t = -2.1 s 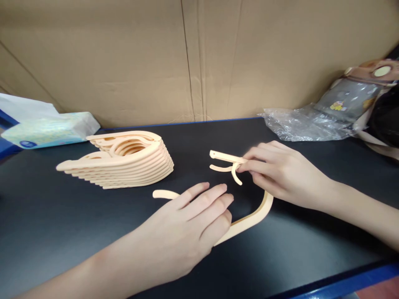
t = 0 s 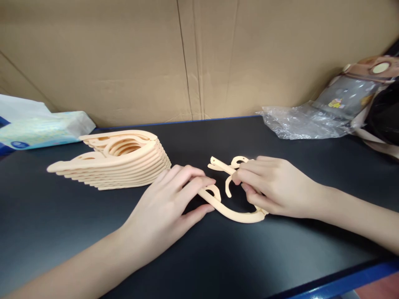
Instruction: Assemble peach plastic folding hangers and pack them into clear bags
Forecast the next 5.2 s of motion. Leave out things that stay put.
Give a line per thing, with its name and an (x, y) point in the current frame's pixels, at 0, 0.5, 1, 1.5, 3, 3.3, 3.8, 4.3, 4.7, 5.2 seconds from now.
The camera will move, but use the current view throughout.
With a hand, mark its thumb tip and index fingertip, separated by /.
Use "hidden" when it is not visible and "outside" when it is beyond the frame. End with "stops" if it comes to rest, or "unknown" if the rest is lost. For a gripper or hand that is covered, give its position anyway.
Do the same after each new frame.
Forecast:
peach folding hanger: (240, 208) (235, 209) (212, 209) (203, 208) (207, 202) (208, 199) (208, 198) (217, 200) stops
small peach hanger arm extension: (233, 164) (233, 164) (233, 164) (233, 164) (239, 185) (242, 172) (242, 182) (244, 188) (244, 191) (246, 196)
left hand: (211, 200)/(214, 185) (206, 196)/(213, 188) (204, 197)/(206, 175) (196, 187)/(207, 174) (214, 211)/(212, 217) (210, 204)/(205, 217) (209, 204)/(207, 210) (209, 208)/(215, 210) (211, 210)/(214, 213) (211, 210)/(214, 215)
right hand: (247, 184)/(241, 189) (243, 189)/(237, 196) (234, 208)/(218, 205) (235, 208)/(232, 204) (239, 184)/(237, 189) (243, 176)/(244, 179) (237, 189)/(237, 196) (237, 198)/(252, 202) (240, 198)/(250, 202) (242, 199)/(252, 201)

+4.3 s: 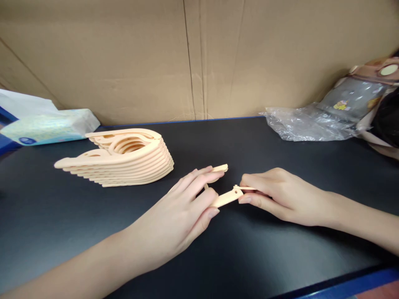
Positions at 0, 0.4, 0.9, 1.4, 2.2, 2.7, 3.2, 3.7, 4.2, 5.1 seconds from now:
peach folding hanger: (219, 199) (220, 201) (220, 201) (221, 202) (212, 216) (214, 201) (214, 195) (214, 199) (213, 201) (212, 193)
small peach hanger arm extension: (247, 189) (247, 192) (248, 196) (248, 200) (262, 221) (240, 167) (236, 164) (230, 178) (229, 192) hidden
left hand: (212, 208)/(217, 209) (213, 210)/(216, 213) (213, 210)/(216, 215) (213, 211)/(216, 218) (229, 245)/(217, 195) (226, 227)/(216, 192) (221, 215)/(214, 189) (218, 211)/(213, 187) (219, 210)/(214, 185) (218, 212)/(212, 170)
right hand: (240, 199)/(254, 203) (243, 198)/(252, 203) (245, 199)/(254, 201) (242, 200)/(257, 201) (244, 262)/(259, 225) (247, 201)/(247, 198) (246, 192)/(245, 186) (246, 201)/(248, 202) (252, 212)/(256, 218) (255, 199)/(248, 214)

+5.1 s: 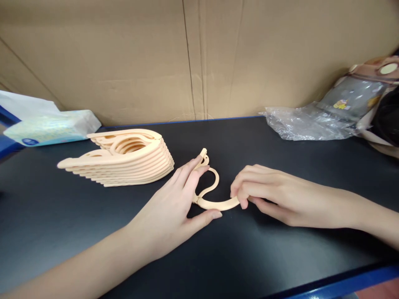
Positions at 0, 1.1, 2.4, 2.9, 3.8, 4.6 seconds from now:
peach folding hanger: (212, 193) (219, 196) (228, 200) (227, 189) (225, 193) (223, 196)
small peach hanger arm extension: hidden (230, 185) (214, 189) (210, 179) hidden hidden
left hand: (218, 211)/(212, 169) (207, 197)/(219, 175) (218, 221)/(222, 174) (216, 210)/(219, 170) (219, 215)/(222, 172) (219, 215)/(221, 173)
right hand: (254, 198)/(247, 213) (244, 182)/(231, 182) (242, 183)/(234, 170) (243, 183)/(259, 188) (243, 194)/(252, 194) (243, 200)/(250, 201)

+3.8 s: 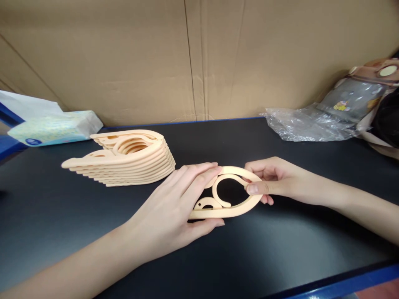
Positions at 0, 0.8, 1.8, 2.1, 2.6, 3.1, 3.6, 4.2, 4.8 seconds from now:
peach folding hanger: (226, 194) (223, 197) (136, 151) (107, 136) (113, 140) (116, 142) (116, 142) (112, 141) (112, 141)
right hand: (243, 194)/(252, 195) (243, 200)/(250, 201) (247, 146)/(240, 167) (244, 157)/(240, 170) (243, 162)/(239, 172) (243, 163)/(239, 173) (243, 164)/(239, 173) (242, 167)/(240, 176) (242, 168)/(239, 176)

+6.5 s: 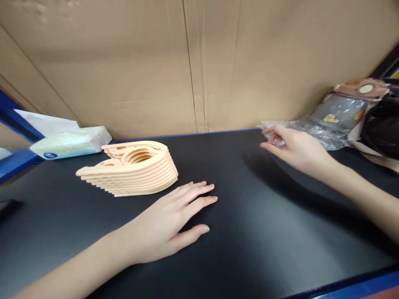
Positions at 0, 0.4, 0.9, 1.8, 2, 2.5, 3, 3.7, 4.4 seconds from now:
clear plastic bag: (307, 130) (297, 130) (289, 135) (246, 193) (245, 195) (232, 174) (240, 182) (255, 180) (255, 211)
left hand: (203, 227)/(217, 201) (199, 224)/(214, 211) (198, 221)/(214, 209) (184, 196)/(197, 188) (183, 198)/(198, 191) (182, 196)/(195, 190) (186, 195)/(187, 199) (190, 205)/(204, 199) (212, 235)/(211, 211)
right hand: (260, 147)/(262, 139) (276, 144)/(280, 137) (291, 133)/(290, 134) (252, 272)/(235, 266) (258, 246)/(253, 255) (266, 210)/(273, 195) (283, 238)/(296, 241) (255, 248)/(255, 256) (270, 173)/(279, 177)

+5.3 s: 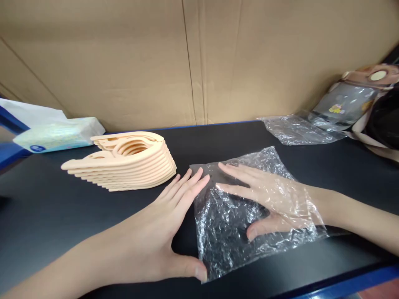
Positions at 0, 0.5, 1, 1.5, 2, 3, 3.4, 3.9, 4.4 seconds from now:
peach folding hanger: (119, 149) (119, 149) (119, 149) (119, 149) (119, 149) (121, 148) (142, 166) (227, 205) (236, 196)
clear plastic bag: (256, 212) (252, 213) (248, 215) (246, 218) (243, 227) stops
left hand: (201, 267)/(206, 176) (205, 282)/(204, 175) (199, 282)/(202, 177) (199, 261)/(213, 184) (145, 170)/(137, 118) (142, 158)/(132, 128) (169, 193)/(148, 128) (244, 245)/(232, 174) (227, 233)/(222, 167)
right hand: (249, 240)/(218, 187) (254, 240)/(222, 179) (284, 210)/(251, 171) (282, 208)/(250, 171) (281, 212)/(247, 170) (282, 218)/(247, 173) (275, 191)/(262, 183) (261, 215)/(277, 212) (253, 179)/(254, 188)

